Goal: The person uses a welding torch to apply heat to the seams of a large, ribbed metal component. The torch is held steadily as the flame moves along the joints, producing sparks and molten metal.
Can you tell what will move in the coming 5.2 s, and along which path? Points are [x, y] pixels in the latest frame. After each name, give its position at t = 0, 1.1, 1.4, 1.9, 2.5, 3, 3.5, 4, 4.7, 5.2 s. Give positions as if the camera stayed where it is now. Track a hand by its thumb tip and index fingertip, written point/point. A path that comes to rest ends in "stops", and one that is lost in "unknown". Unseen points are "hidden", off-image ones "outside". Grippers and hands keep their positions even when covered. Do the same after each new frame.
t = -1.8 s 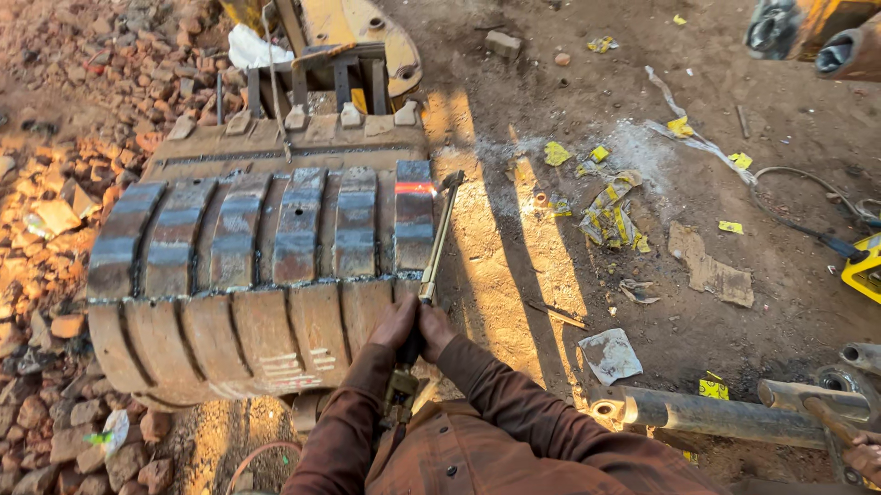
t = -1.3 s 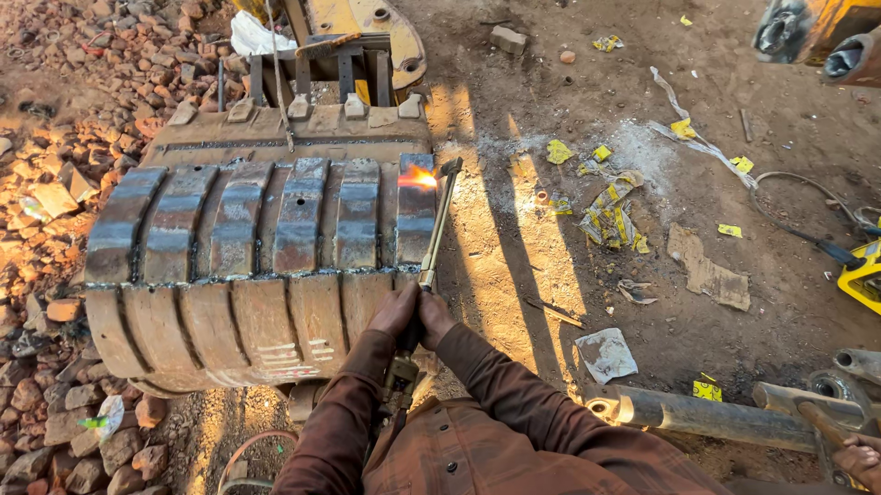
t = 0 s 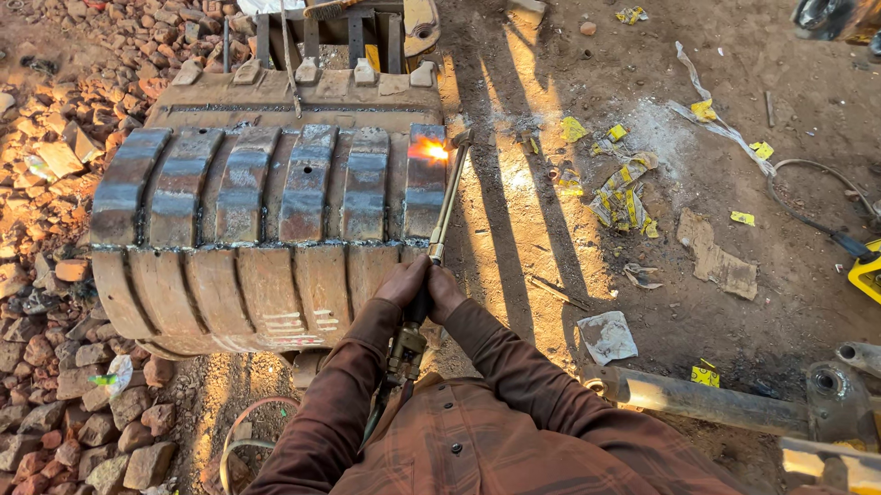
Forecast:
brass gas welding torch: [435, 252] [430, 251] [434, 250] [431, 249] [416, 247] [415, 246] [416, 244] [416, 249] [421, 251] [428, 250]
left hand: [422, 253]/[424, 275] [419, 253]/[421, 271] [423, 251]/[424, 270] [420, 252]/[424, 270] [406, 253]/[412, 277] [403, 253]/[410, 275] [405, 250]/[407, 274] [406, 255]/[411, 277] [409, 257]/[413, 279] [416, 255]/[419, 274]
right hand: [421, 265]/[407, 271] [418, 265]/[404, 268] [422, 261]/[406, 267] [418, 264]/[403, 269] [404, 262]/[388, 271] [404, 264]/[387, 272] [406, 258]/[390, 268] [404, 266]/[390, 274] [411, 263]/[395, 275] [414, 264]/[399, 273]

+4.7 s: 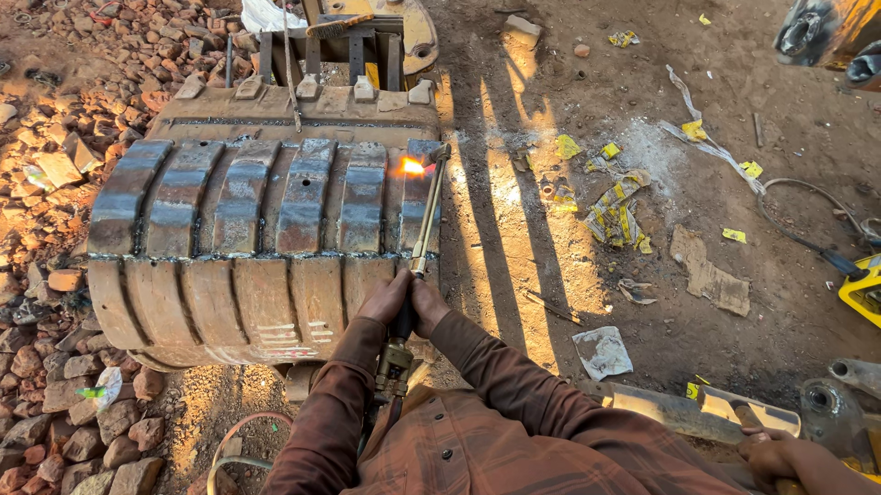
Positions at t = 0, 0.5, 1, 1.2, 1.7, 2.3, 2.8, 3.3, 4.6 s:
left hand: [405, 269]/[408, 292] [412, 267]/[414, 286] [417, 266]/[416, 288] [418, 266]/[417, 288] [417, 264]/[419, 282] [411, 265]/[417, 288] [416, 263]/[422, 283] [412, 265]/[420, 285] [423, 262]/[425, 281]
right hand: [406, 276]/[390, 287] [409, 277]/[395, 285] [414, 277]/[402, 284] [415, 277]/[403, 284] [414, 275]/[401, 282] [410, 274]/[393, 279] [413, 271]/[397, 279] [408, 274]/[394, 282] [420, 274]/[407, 279]

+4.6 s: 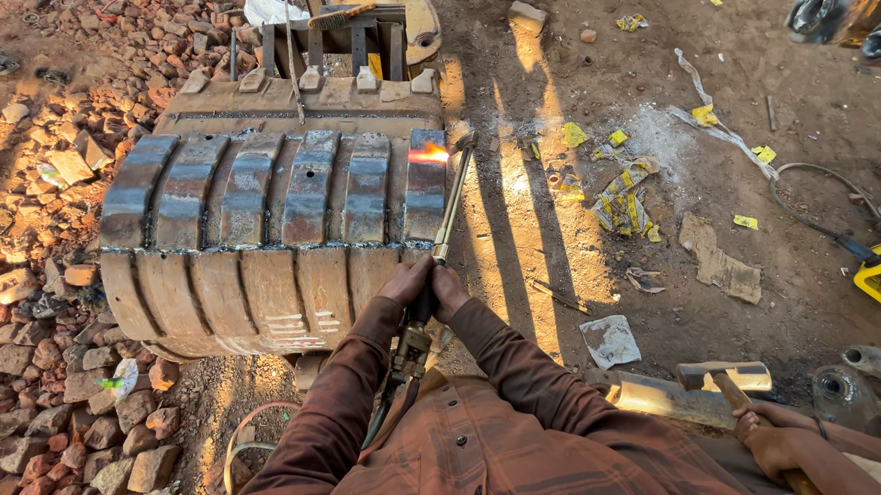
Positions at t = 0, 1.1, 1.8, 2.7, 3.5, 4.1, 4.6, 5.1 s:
brass gas welding torch: [439, 252] [425, 248] [418, 250] [432, 253] stops
left hand: [428, 252]/[430, 271] [413, 250]/[418, 271] [405, 254]/[411, 282] [418, 255]/[425, 277] [424, 255]/[429, 278] [427, 247]/[431, 271] stops
right hand: [425, 264]/[412, 269] [410, 262]/[397, 272] [408, 264]/[394, 277] [418, 268]/[407, 276] stops

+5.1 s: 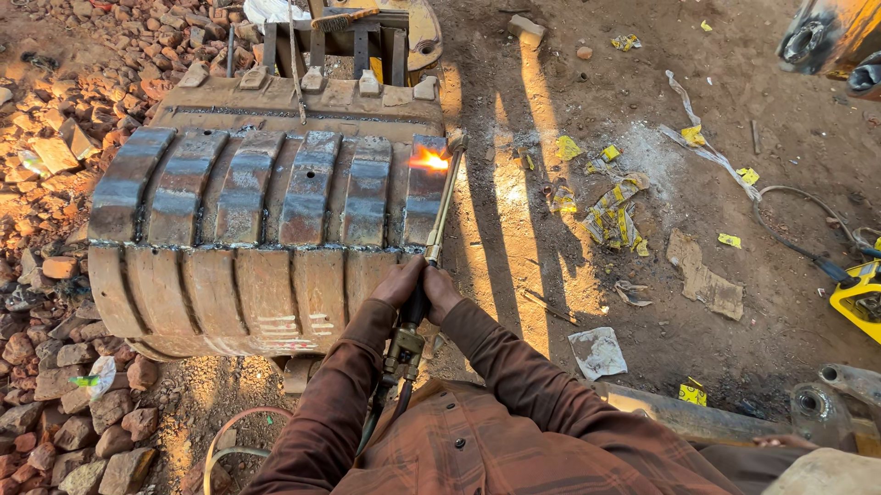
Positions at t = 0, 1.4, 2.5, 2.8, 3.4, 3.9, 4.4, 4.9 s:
brass gas welding torch: [432, 253] [418, 251] [410, 250] [412, 249] [410, 256] [418, 257] [425, 258] [428, 260]
left hand: [419, 253]/[423, 276] [406, 253]/[413, 277] [398, 254]/[403, 278] [400, 253]/[405, 272] [398, 259]/[402, 281] [405, 259]/[408, 282] [413, 258]/[419, 282] [415, 261]/[420, 284]
right hand: [420, 265]/[405, 276] [405, 264]/[391, 273] [400, 264]/[387, 274] [401, 262]/[388, 272] [401, 271]/[386, 279] [406, 270]/[392, 277] [414, 273]/[400, 280] [415, 273]/[401, 279]

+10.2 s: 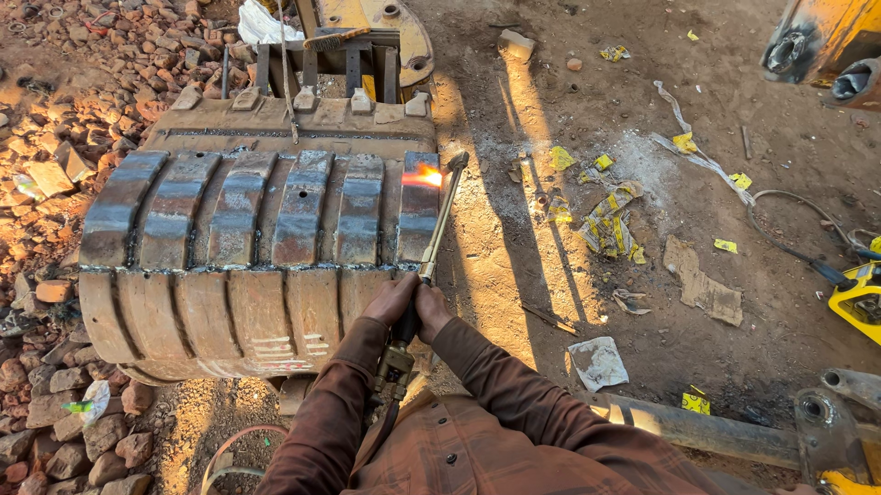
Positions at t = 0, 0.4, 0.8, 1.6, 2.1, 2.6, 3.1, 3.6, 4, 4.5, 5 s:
brass gas welding torch: [427, 269] [424, 269] [416, 270] [408, 269] [407, 268] [405, 269] [415, 270] stops
left hand: [413, 272]/[420, 289] [410, 271]/[415, 291] [403, 273]/[407, 295] [394, 273]/[401, 290] [394, 273]/[399, 294] [391, 272]/[401, 287] stops

